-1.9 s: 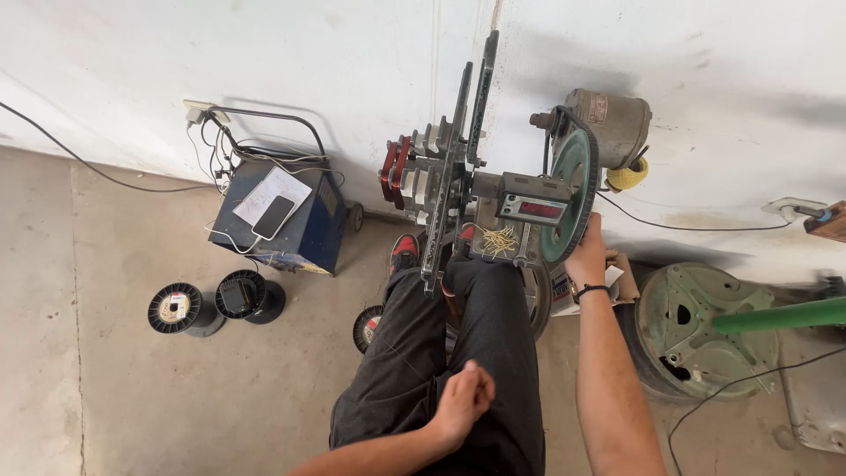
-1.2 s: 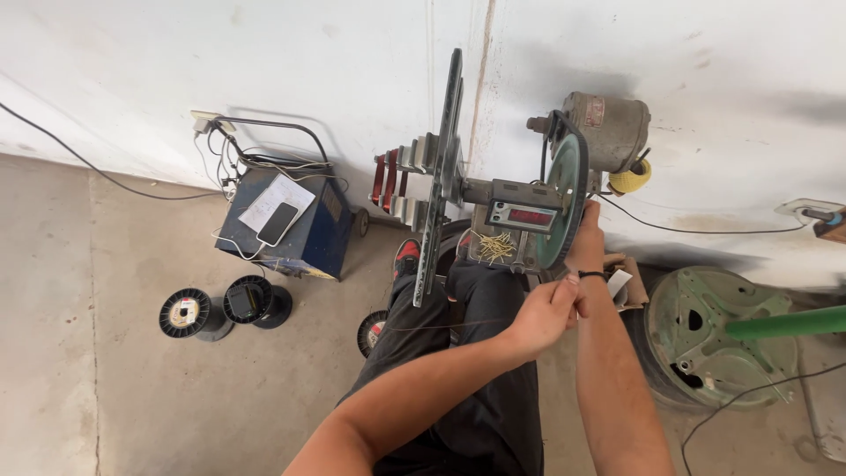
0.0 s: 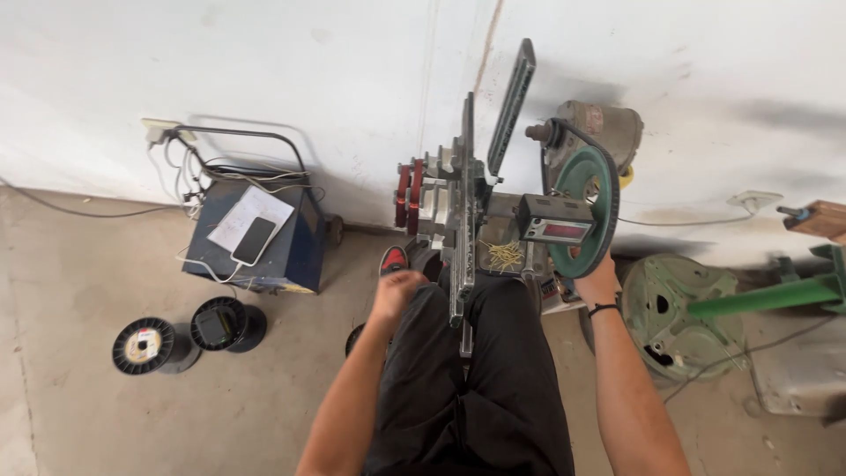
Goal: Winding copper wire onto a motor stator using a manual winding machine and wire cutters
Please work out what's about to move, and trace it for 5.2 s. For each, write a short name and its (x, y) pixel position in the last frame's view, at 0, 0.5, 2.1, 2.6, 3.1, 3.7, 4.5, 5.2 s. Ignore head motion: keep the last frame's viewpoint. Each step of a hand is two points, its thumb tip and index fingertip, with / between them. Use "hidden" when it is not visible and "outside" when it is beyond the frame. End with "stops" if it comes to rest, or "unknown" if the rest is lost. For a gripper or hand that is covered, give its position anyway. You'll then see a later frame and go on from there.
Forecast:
blue-handled wire cutters: hidden hidden outside outside outside (571, 358) (499, 262) (493, 260)
metal winding frame with copper coils: (449, 198) (431, 203) hidden hidden hidden (443, 194) (459, 192) (462, 194)
left hand: (424, 277)/(427, 279) (375, 318)/(365, 296) outside outside outside (531, 351)/(534, 332) (453, 256)/(454, 252) (459, 253)/(459, 253)
right hand: (565, 252)/(595, 228) (564, 282)/(595, 266) unknown

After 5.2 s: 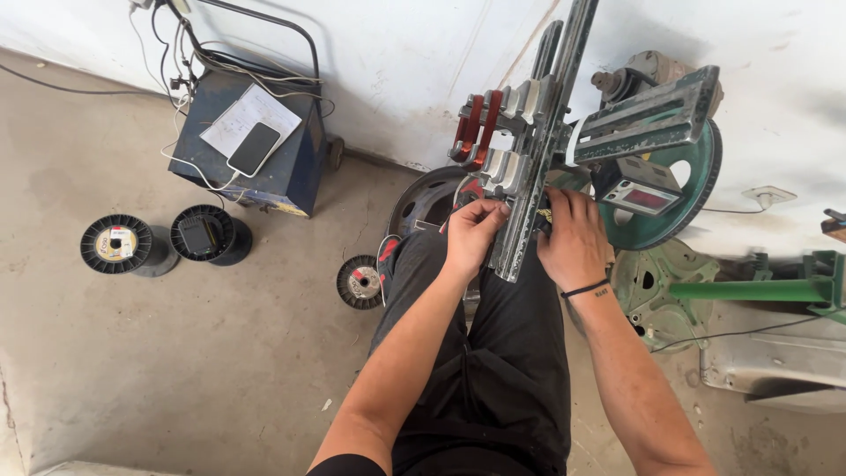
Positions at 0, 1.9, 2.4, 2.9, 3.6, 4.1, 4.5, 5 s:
blue-handled wire cutters: (542, 219) hidden hidden hidden (633, 274) (623, 186) (635, 213) (689, 305)
yellow tie string: hidden hidden hidden hidden hidden hidden (629, 183) (659, 276)
left hand: (509, 206)/(507, 206) (302, 58)/(303, 56) (299, 72)/(307, 68) (397, 213)/(399, 208) (399, 268)/(399, 234) unknown

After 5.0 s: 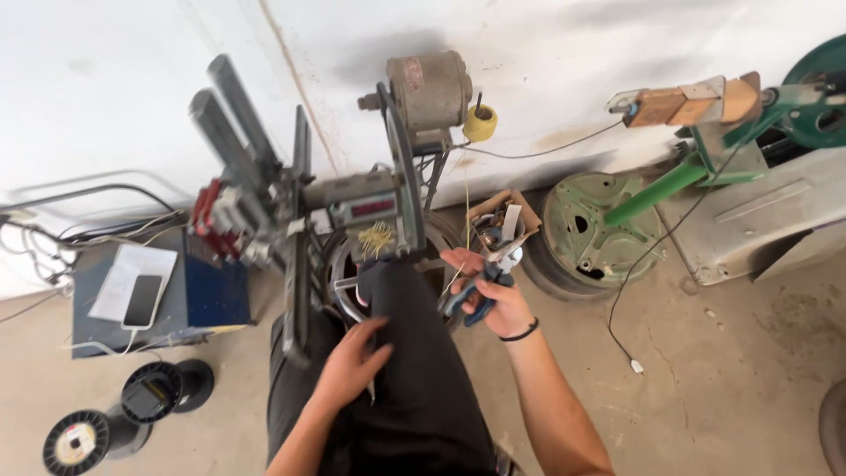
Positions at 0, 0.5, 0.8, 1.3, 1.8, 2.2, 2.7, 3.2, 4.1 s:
blue-handled wire cutters: (489, 280) (496, 306) (437, 323) (362, 356) (361, 357) (362, 357) (367, 346) (369, 349) (412, 346)
yellow tie string: (461, 264) (450, 314) (364, 351) (329, 374) (328, 377) (330, 375) (332, 344) (354, 329) (376, 307)
left hand: (387, 353)/(384, 323) (436, 345)/(445, 349) (355, 373)/(370, 355) (317, 384)/(329, 353) (314, 387)/(333, 360) (316, 387)/(334, 360) (283, 364)/(281, 345) (347, 330)/(357, 323) (373, 300)/(380, 301)
right hand: (476, 283)/(458, 253) (483, 305)/(461, 272) (421, 320)/(417, 304) (371, 374)/(352, 346) (356, 375)/(339, 345) (369, 368)/(345, 344) (370, 355)/(367, 328) (374, 343)/(375, 330) (421, 349)/(418, 335)

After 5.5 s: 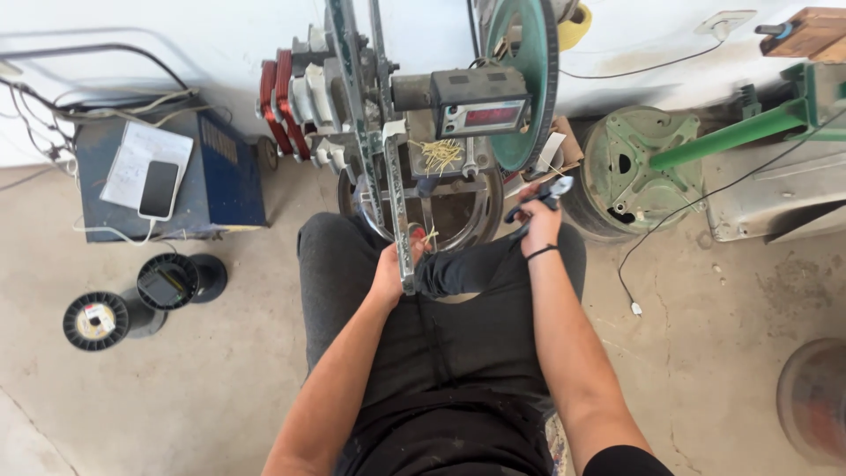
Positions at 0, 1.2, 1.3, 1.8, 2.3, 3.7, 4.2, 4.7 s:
yellow tie string: (430, 238) (454, 299) (452, 296) (436, 297) (410, 299) (399, 303) (399, 304) (346, 312)
left hand: (426, 240)/(429, 246) (443, 302)/(455, 295) (438, 297)/(450, 291) (429, 308)/(435, 300) (411, 307)/(410, 296) (397, 308)/(397, 286) (380, 309)/(380, 308) (212, 322)/(211, 321)
right hand: (521, 201)/(527, 189) (525, 113)/(525, 107) (526, 133)/(527, 128) (447, 289)/(447, 287) (409, 295)/(414, 300) (408, 304)/(408, 300) (417, 305)/(416, 307) (437, 295)/(439, 297)

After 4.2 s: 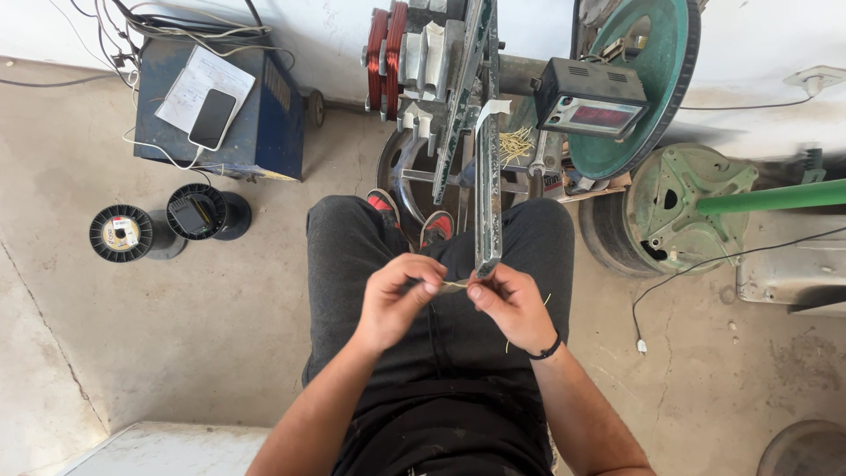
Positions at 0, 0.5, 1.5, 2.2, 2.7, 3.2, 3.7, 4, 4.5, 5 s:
yellow tie string: (455, 284) (400, 280) hidden (437, 373) (423, 355) (506, 370) (542, 367) (578, 355) (509, 292) (413, 343)
left hand: (437, 285)/(438, 283) (271, 258)/(270, 257) outside (431, 361)/(433, 360) (407, 340)/(411, 335) (483, 359)/(486, 362) (536, 352)/(534, 353) (575, 350)/(571, 355) (497, 316)/(495, 315) (394, 343)/(398, 343)
right hand: (470, 290)/(467, 291) (491, 285)/(491, 287) outside (533, 292)/(527, 287) (559, 365)/(541, 359) (557, 360)/(549, 354) (563, 363)/(557, 354) (565, 372)/(570, 331) (564, 351)/(565, 337) (434, 342)/(430, 344)

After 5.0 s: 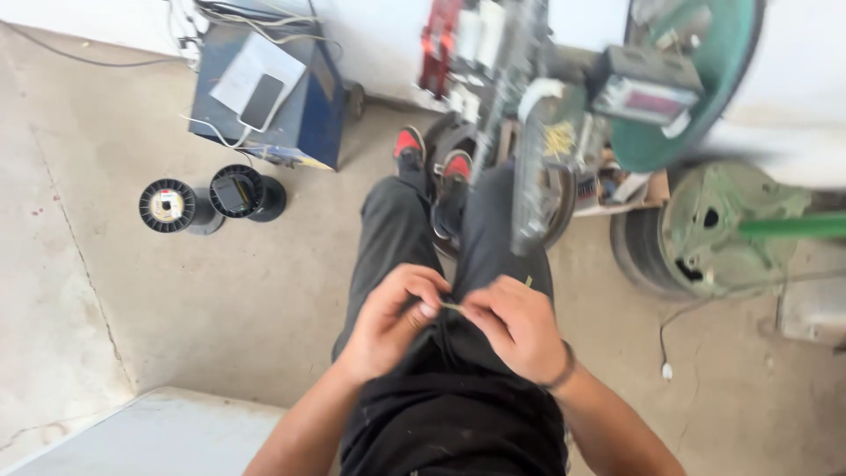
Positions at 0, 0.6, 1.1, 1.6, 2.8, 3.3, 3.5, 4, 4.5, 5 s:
yellow tie string: (451, 307) (434, 78) (427, 77) (420, 72) (402, 66) (411, 72) (405, 71) (402, 71) (413, 65) (417, 68)
left hand: (433, 303)/(436, 305) (368, 119)/(368, 124) (408, 66)/(424, 59) (393, 68)/(400, 71) (393, 80)/(414, 81) (408, 82)/(408, 73) (393, 78)/(402, 76) (386, 78)/(399, 77) (394, 61)/(396, 60) (418, 76)/(408, 68)
right hand: (470, 308)/(466, 310) (447, 69)/(478, 92) (436, 65)/(462, 83) (435, 72)/(458, 83) (401, 38)/(411, 52) (408, 74)/(423, 70) (415, 82)/(422, 65) (416, 81)/(412, 58) (431, 68)/(449, 74) (417, 68)/(434, 70)

